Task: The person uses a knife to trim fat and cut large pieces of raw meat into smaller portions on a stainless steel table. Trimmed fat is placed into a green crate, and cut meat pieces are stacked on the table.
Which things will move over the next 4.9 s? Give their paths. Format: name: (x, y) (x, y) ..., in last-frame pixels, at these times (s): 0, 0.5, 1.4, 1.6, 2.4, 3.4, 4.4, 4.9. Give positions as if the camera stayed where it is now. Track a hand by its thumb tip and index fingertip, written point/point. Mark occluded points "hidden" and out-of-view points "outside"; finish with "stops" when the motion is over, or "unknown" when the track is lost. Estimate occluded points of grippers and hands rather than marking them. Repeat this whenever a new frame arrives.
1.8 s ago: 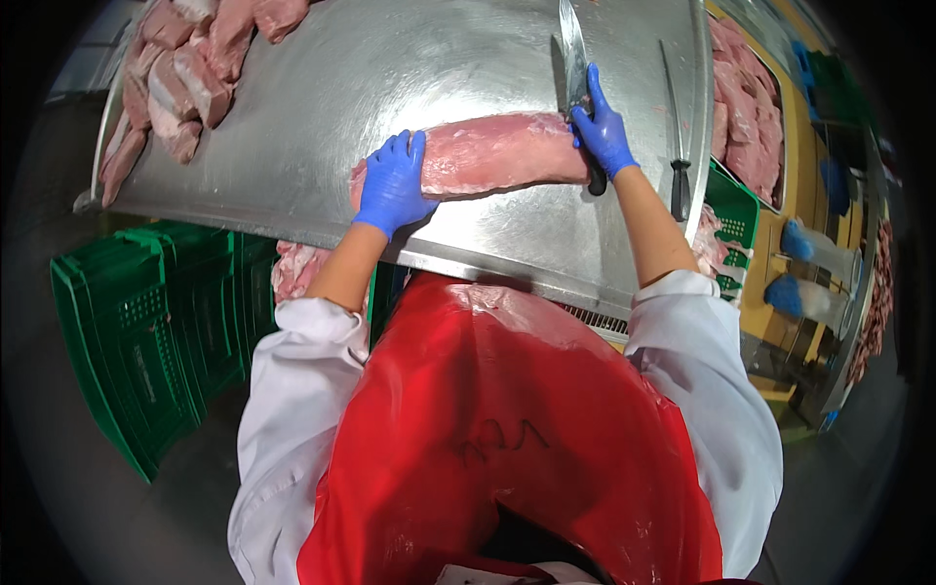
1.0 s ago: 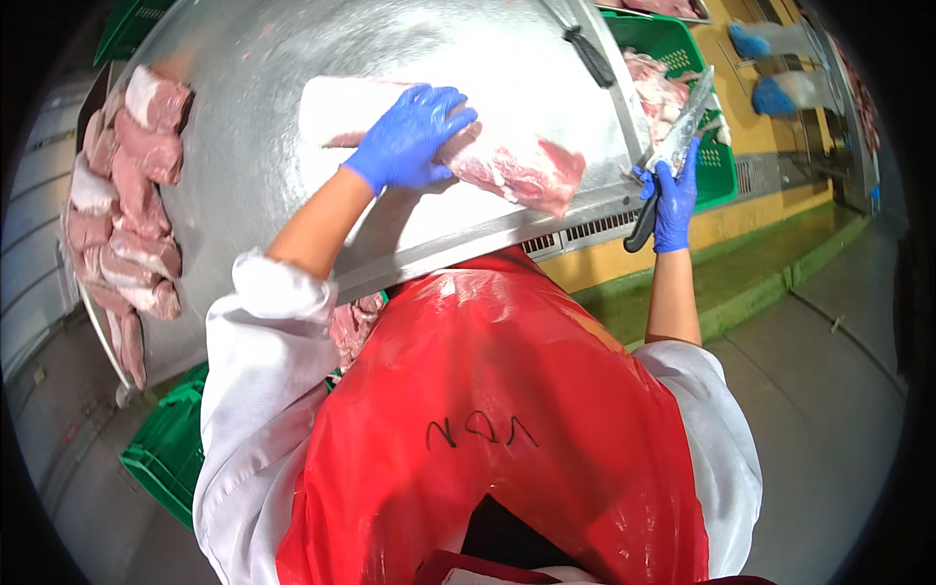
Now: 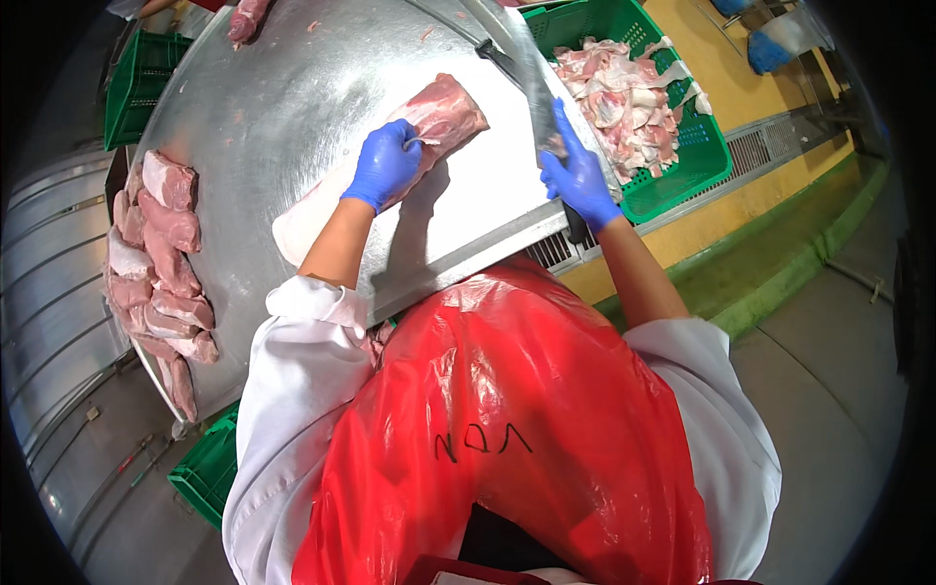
black-handled butcher knife: (548, 132) (479, 162) (458, 153) (424, 110) (397, 232) (342, 272) (467, 89) (470, 122)
long strip of fatty meat trim: hidden hidden hidden hidden (329, 175) (231, 257) (285, 396) hidden
left hand: (415, 142)/(414, 139) (398, 137)/(396, 135) (337, 201)/(315, 183) (359, 195)/(356, 197) (312, 149)/(308, 143) (188, 201)/(195, 200) (246, 446)/(250, 448) (316, 175)/(308, 170)
right hand: (544, 157)/(560, 103) (492, 181)/(461, 135) (478, 178)/(454, 129) (436, 123)/(409, 80) (395, 237)/(372, 191) (351, 285)/(328, 243) (466, 102)/(464, 51) (457, 126)/(466, 80)

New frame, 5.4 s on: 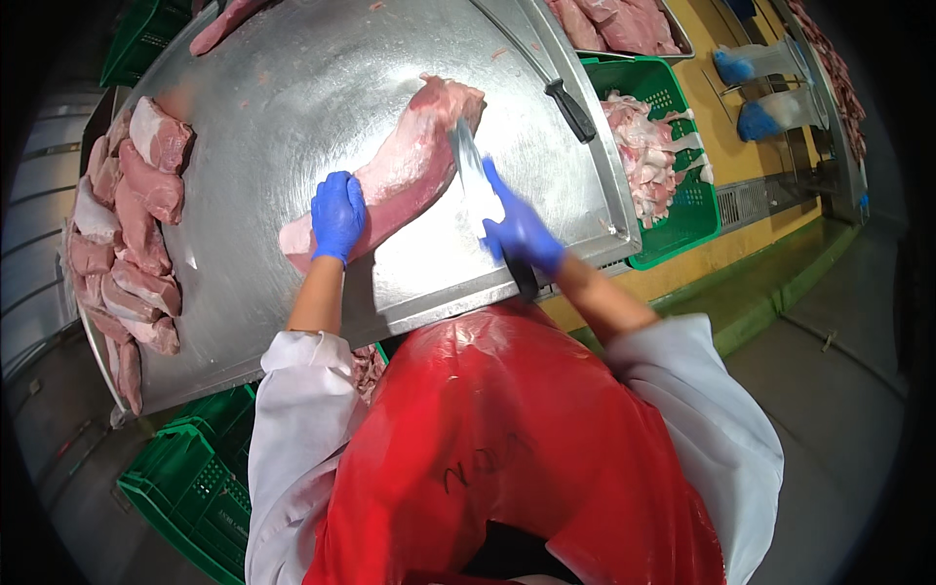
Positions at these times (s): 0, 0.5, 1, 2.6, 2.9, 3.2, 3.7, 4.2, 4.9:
large raw pork loin: (395, 178) (419, 167) (391, 181) (381, 172) (381, 172) (381, 172) (381, 172) (381, 172) (361, 192)
black-handled butcher knife: (487, 209) (575, 146) (490, 184) (386, 185) (379, 217) (378, 265) (308, 257) (289, 305) (461, 132)
long strip of fatty meat trim: hidden hidden hidden (334, 112) (287, 141) (210, 212) (156, 326) (141, 433) hidden
left hand: (354, 181)/(348, 181) (448, 94)/(430, 94) (405, 92)/(398, 105) (294, 65)/(307, 51) (223, 86)/(234, 66) (109, 165)/(112, 155) (41, 335)/(41, 315) (93, 534)/(78, 516) (315, 197)/(295, 194)
right hand: (485, 221)/(488, 165) (568, 163)/(589, 117) (485, 180)/(463, 128) (396, 195)/(367, 155) (386, 230)/(359, 187) (381, 267)/(348, 231) (328, 260)/(297, 231) (300, 314)/(269, 292) (453, 142)/(476, 95)

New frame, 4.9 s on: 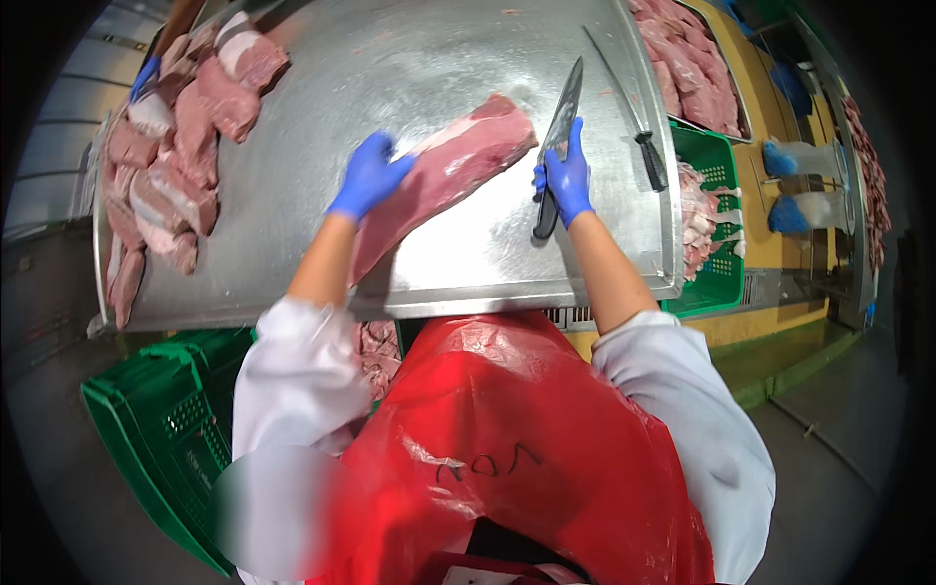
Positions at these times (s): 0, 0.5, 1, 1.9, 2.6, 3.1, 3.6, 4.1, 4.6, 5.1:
large raw pork loin: (439, 175) (443, 169) (443, 178) (436, 176) (418, 185) (406, 187) (400, 193) (400, 193) (400, 193) (403, 183)
black-handled butcher knife: (557, 149) (610, 202) (526, 144) (517, 212) (480, 238) (457, 150) (423, 181) (386, 242) (353, 304) (484, 121)
strip of pink meat trim: hidden hidden hidden (463, 104) (388, 116) (385, 146) (392, 146) (296, 186) (188, 362) hidden
left hand: (410, 160)/(387, 151) (483, 109)/(480, 119) (475, 120)/(474, 122) (454, 96)/(462, 98) (347, 84)/(353, 84) (372, 148)/(374, 127) (381, 134)/(386, 114) (268, 158)/(263, 130) (158, 421)/(146, 407) (341, 249)/(329, 225)
right hand: (549, 156)/(579, 122) (600, 211)/(625, 177) (528, 148)/(522, 109) (506, 202)/(503, 157) (484, 240)/(466, 191) (445, 148)/(453, 109) (417, 183)/(408, 144) (392, 241)/(367, 203) (362, 295)/(322, 273) (482, 132)/(478, 88)

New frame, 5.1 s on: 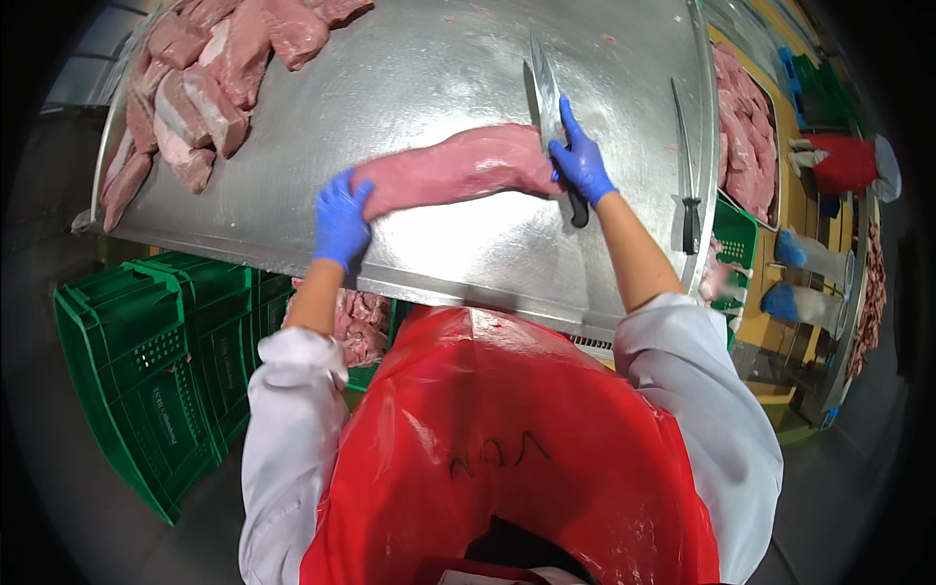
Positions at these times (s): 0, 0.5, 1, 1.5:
large raw pork loin: (456, 165) (439, 154) (431, 145) (419, 162)
black-handled butcher knife: (557, 135) (497, 150) (601, 278) (467, 170)
left hand: (370, 211)/(365, 183) (485, 193)/(473, 162) (460, 178)/(452, 153) (428, 214)/(427, 192)
right hand: (552, 145)/(562, 101) (509, 165)/(485, 120) (603, 294)/(601, 249) (466, 175)/(454, 134)

